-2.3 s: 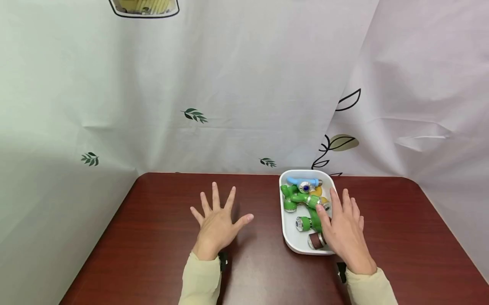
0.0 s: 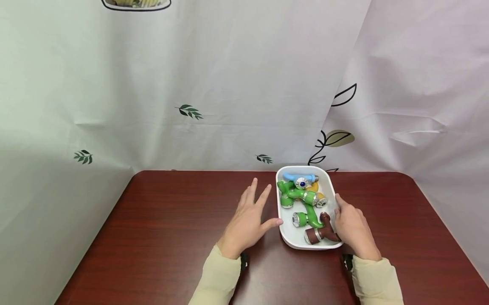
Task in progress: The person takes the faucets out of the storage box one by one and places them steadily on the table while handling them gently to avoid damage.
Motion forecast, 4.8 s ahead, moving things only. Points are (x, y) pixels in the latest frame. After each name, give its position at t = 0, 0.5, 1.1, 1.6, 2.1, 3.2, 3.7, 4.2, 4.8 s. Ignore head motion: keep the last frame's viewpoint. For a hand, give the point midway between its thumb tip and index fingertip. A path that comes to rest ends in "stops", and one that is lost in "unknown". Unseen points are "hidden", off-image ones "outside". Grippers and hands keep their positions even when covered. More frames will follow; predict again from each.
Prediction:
left hand: (273, 205) (291, 210) (303, 222) (309, 232) (307, 234) (303, 225) (303, 228) (299, 228) (298, 228)

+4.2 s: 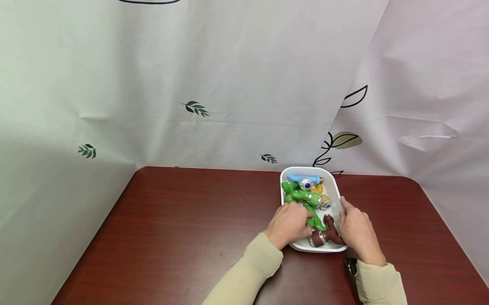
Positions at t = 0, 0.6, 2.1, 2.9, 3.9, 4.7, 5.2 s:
green faucet: (315, 220) (314, 221) (313, 218) (306, 211) (286, 200) (274, 197) (270, 199)
left hand: (304, 230) (302, 230) (304, 223) (298, 213) (275, 202) (263, 200) (261, 202)

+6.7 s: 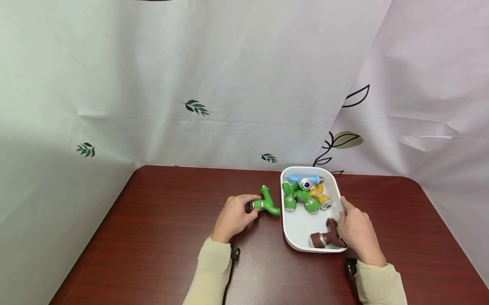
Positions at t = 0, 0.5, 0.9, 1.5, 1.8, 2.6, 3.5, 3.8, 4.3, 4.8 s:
left hand: (255, 205) (256, 207) (256, 211) (256, 212) (255, 211) (256, 204) (279, 205) (292, 209) (305, 221) (316, 232)

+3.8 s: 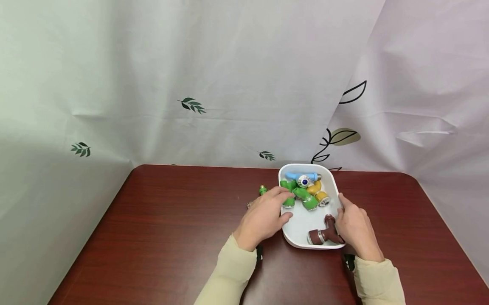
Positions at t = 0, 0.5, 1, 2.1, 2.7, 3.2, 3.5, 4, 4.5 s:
brown faucet: (326, 234) (326, 234) (326, 234) (328, 233) (327, 232) (327, 232) (324, 229) (321, 226) (316, 221)
left hand: (290, 207) (303, 218) (314, 229) (323, 242) (317, 241) (315, 240) (313, 237) (310, 233) (309, 224)

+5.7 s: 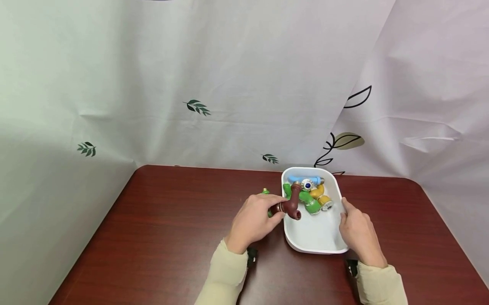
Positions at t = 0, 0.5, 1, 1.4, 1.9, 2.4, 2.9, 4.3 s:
brown faucet: (290, 206) (274, 198) (262, 195) (254, 195) (245, 198) (241, 205) (240, 211) (243, 214)
left hand: (282, 208) (267, 202) (256, 199) (248, 199) (237, 203) (232, 210) (229, 214) (231, 217)

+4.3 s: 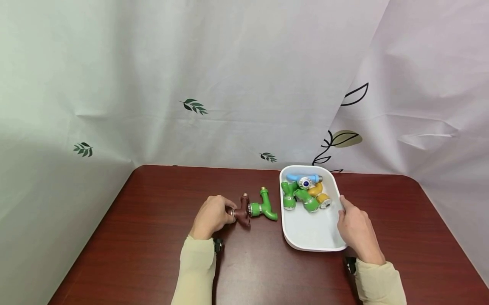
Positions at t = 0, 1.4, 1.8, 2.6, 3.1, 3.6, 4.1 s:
left hand: (229, 216) (231, 219) (231, 218) (234, 214) (233, 209) (237, 203) (249, 198)

